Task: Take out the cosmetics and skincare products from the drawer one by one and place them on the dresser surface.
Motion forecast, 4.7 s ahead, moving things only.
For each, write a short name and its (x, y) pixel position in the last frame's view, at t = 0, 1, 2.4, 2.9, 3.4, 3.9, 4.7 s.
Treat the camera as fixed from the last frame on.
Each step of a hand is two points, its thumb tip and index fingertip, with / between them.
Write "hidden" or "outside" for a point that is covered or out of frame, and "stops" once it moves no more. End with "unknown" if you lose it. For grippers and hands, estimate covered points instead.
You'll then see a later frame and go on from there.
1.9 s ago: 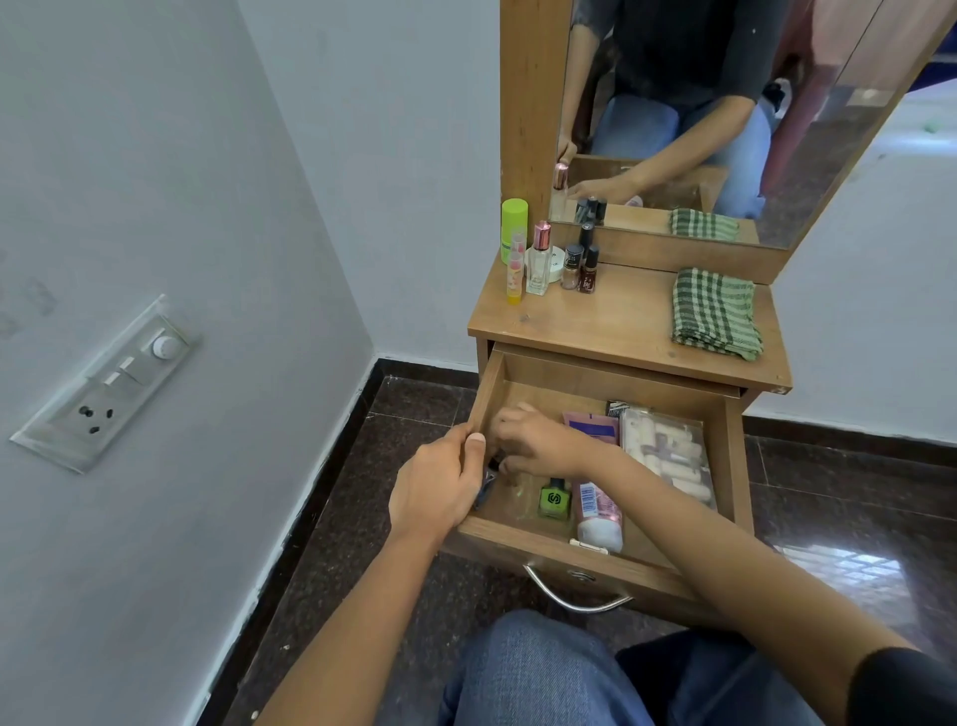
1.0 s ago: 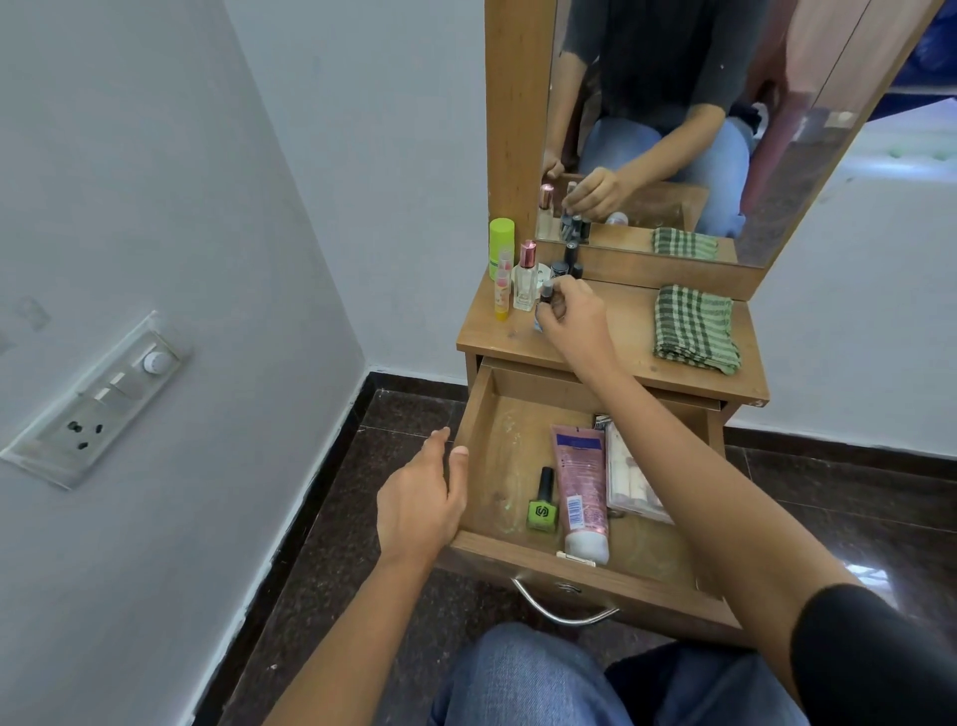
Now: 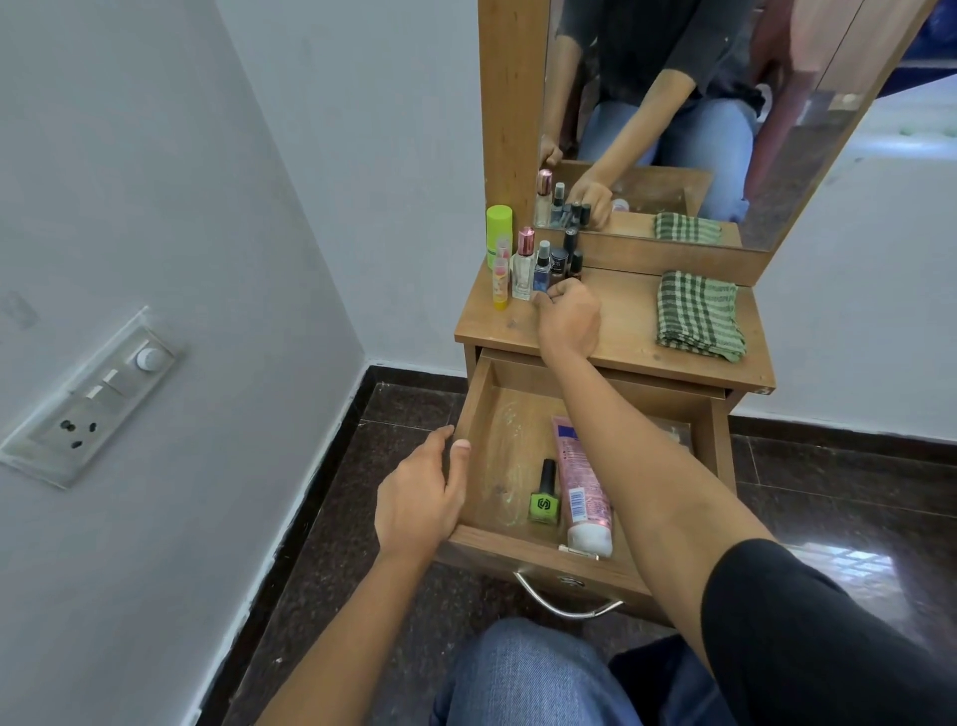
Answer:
green nail polish bottle: (544, 501) (539, 505) (528, 293) stops
pink Vaseline tube: (583, 488) (583, 488) (583, 488) (583, 488) (583, 492) (575, 462) (540, 337)
right hand: (537, 291)/(546, 295) (539, 501)/(536, 452) (520, 315)/(537, 295) (521, 312)/(539, 298) (551, 464)/(594, 450) (569, 471)/(599, 446) (517, 374)/(540, 348)

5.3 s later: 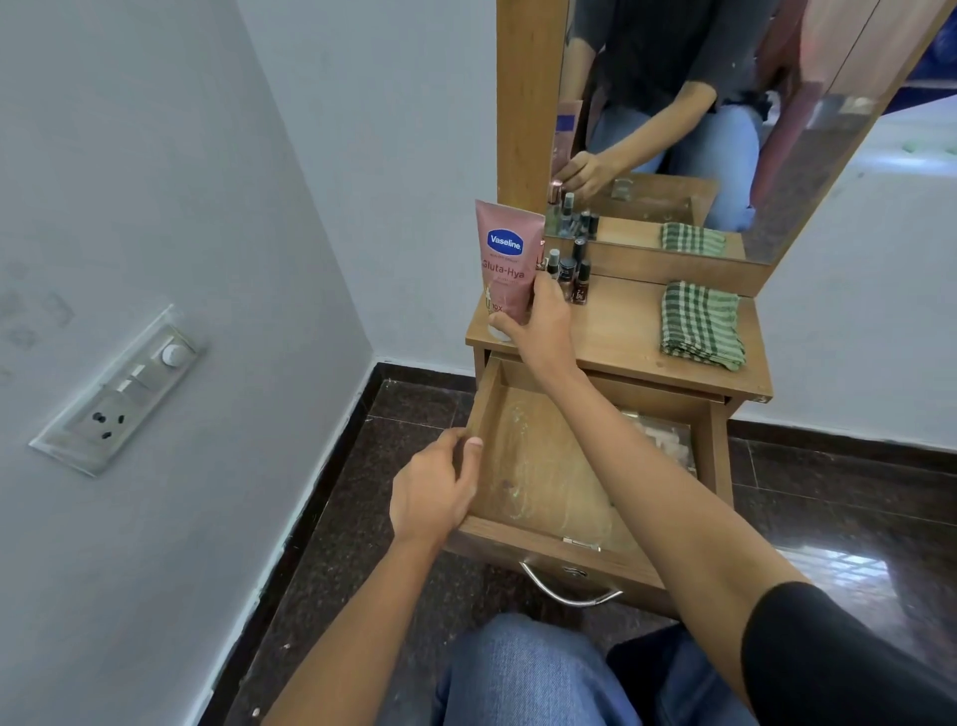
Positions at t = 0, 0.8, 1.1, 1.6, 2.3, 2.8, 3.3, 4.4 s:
small clear bottle with patterned dark cap: (609, 415) (609, 415) (607, 415) (591, 370) (566, 301) stops
clear plastic box: (662, 443) (662, 443) (662, 443) (662, 443) (662, 443) (662, 443) (673, 468) (651, 354)
right hand: (491, 313)/(521, 283) (610, 421)/(629, 408) (609, 423)/(626, 407) (602, 405)/(593, 401) (562, 310)/(571, 295) (581, 387)/(581, 390) (647, 481)/(651, 492) (628, 374)/(631, 378)

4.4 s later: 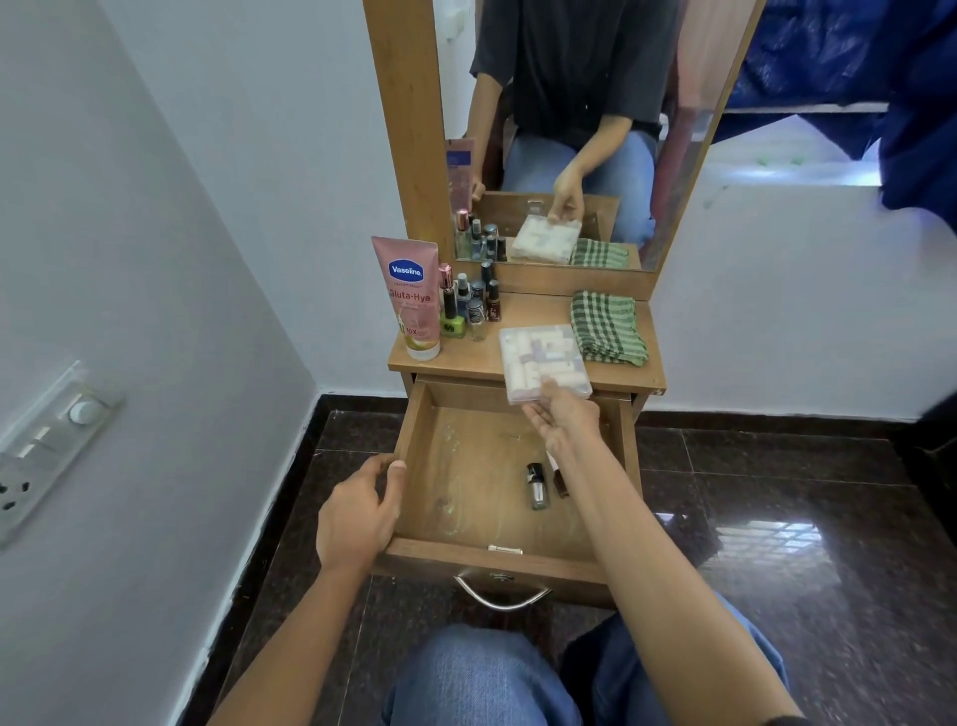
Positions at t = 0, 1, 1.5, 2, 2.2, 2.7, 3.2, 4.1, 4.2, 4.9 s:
clear plastic box: (544, 362) (548, 325) (547, 315) stops
dark nail polish with white cap: (558, 477) (558, 477) (558, 477) (557, 469) (554, 460) (501, 322) (492, 310) stops
silver bottle with black cap: (537, 485) (537, 485) (537, 485) (537, 485) (537, 485) (537, 485) (537, 485) (527, 485) (527, 484) (487, 333)
right hand: (537, 382)/(543, 385) (544, 350)/(538, 322) (555, 338)/(543, 313) (559, 460)/(568, 461) (559, 464)/(565, 460) (503, 325)/(505, 323) (496, 319)/(498, 309) (514, 480)/(544, 462) (525, 475)/(543, 465) (486, 338)/(487, 323)

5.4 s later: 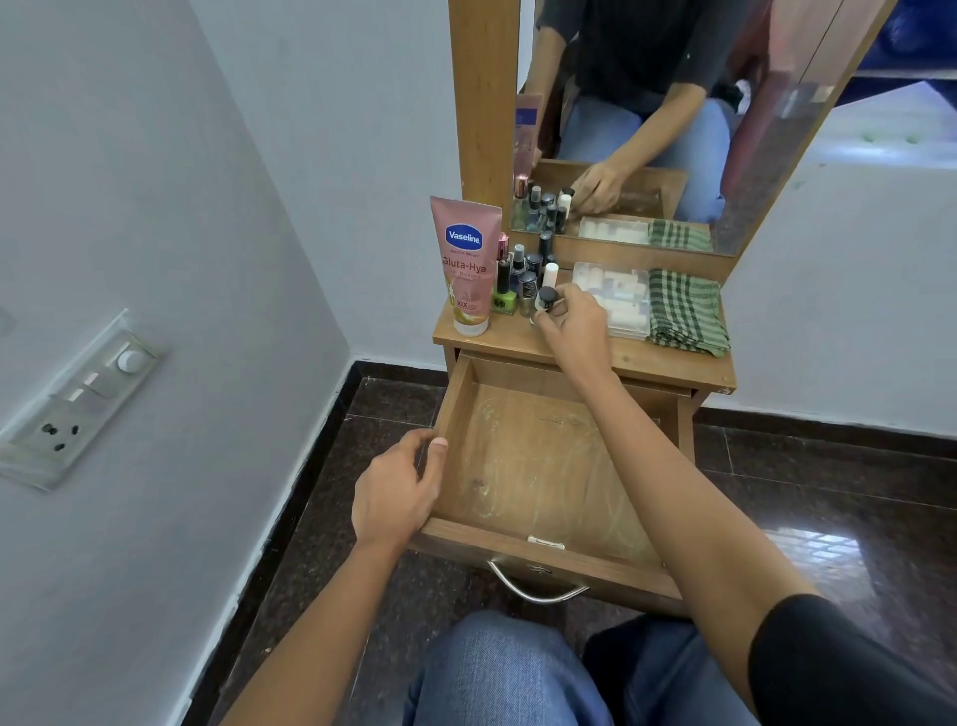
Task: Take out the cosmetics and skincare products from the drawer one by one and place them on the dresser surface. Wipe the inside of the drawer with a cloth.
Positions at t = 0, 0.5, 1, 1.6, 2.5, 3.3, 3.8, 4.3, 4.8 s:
green checkered cloth: (688, 311) (688, 311) (688, 311) (683, 307) (699, 351) (619, 450) (633, 451) (634, 453) (623, 449)
left hand: (435, 435)/(432, 427) (435, 434)/(430, 426) (434, 435)/(430, 428) (435, 434)/(429, 426) (436, 448)/(425, 420) (456, 438)/(436, 414) stops
right hand: (539, 313)/(548, 301) (538, 318)/(550, 304) (578, 316)/(586, 297) (678, 340)/(681, 317) (714, 366)/(708, 373) (633, 483)/(629, 455) (601, 463)/(633, 430) (601, 465)/(634, 433) (596, 461)/(611, 421)

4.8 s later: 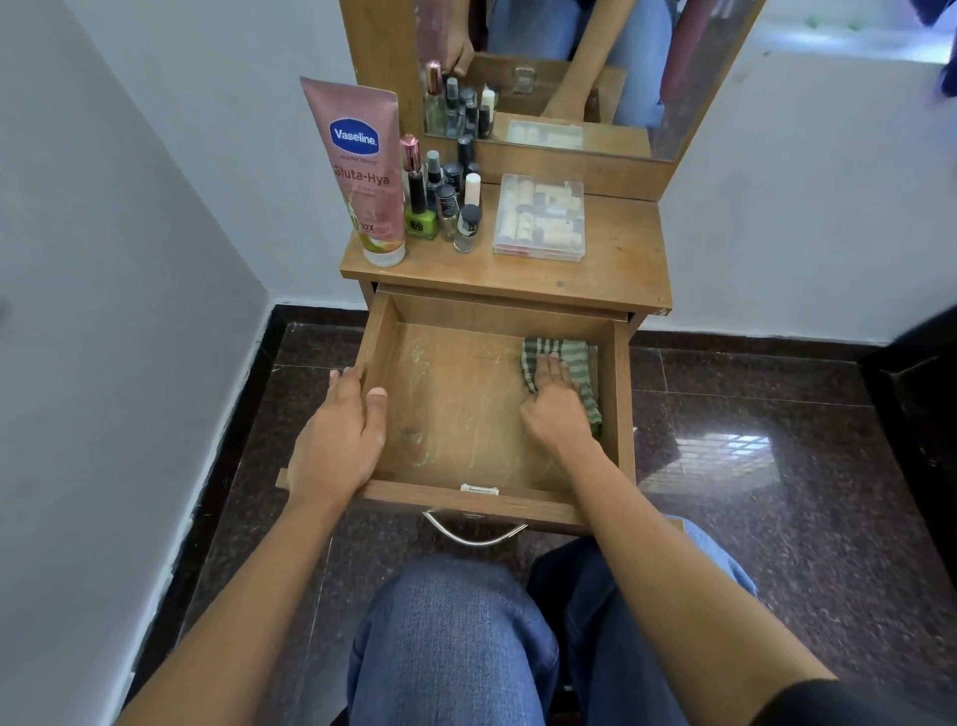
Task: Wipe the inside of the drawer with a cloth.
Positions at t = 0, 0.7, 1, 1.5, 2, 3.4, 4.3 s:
green checkered cloth: (561, 380) (556, 375) (548, 375) (525, 373) (531, 365) (486, 356) (442, 346)
right hand: (532, 395)/(548, 352) (522, 380)/(543, 348) (518, 390)/(528, 350) (501, 397)/(500, 355) (509, 386)/(513, 342) (482, 379)/(463, 343) (441, 381)/(416, 335)

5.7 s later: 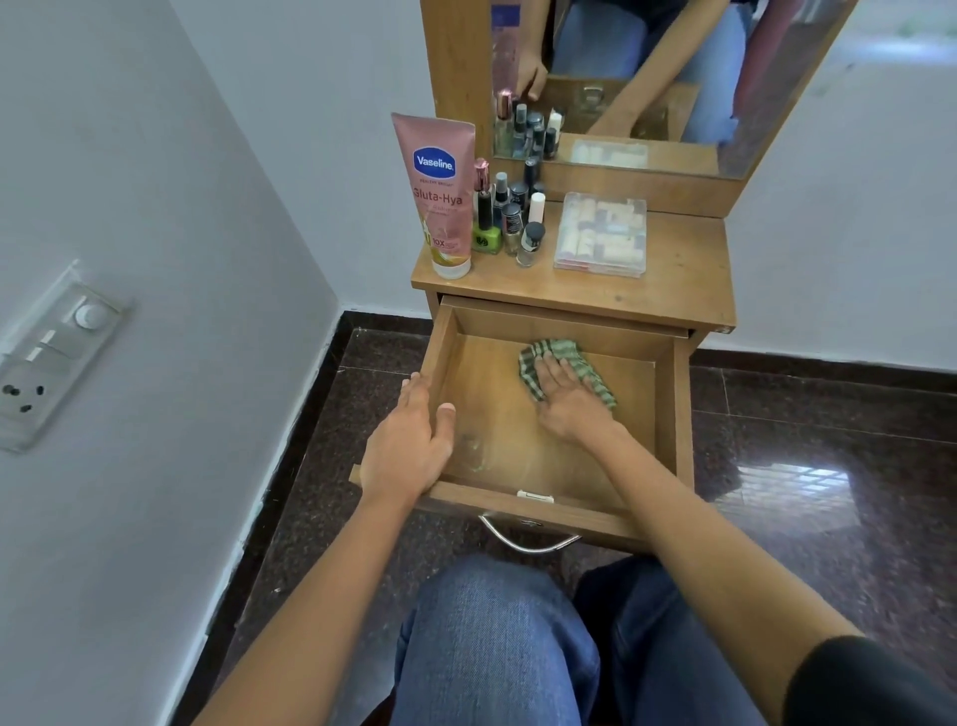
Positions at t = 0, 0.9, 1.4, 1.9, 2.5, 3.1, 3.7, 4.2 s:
green checkered cloth: (562, 373) (485, 383) (486, 362) (485, 377) (490, 351) (480, 404) (492, 353) (599, 378)
right hand: (542, 398)/(541, 354) (475, 423)/(451, 377) (476, 392)/(456, 358) (481, 411)/(449, 375) (481, 375)/(459, 343) (471, 442)/(443, 405) (474, 380)/(463, 342) (569, 405)/(574, 358)

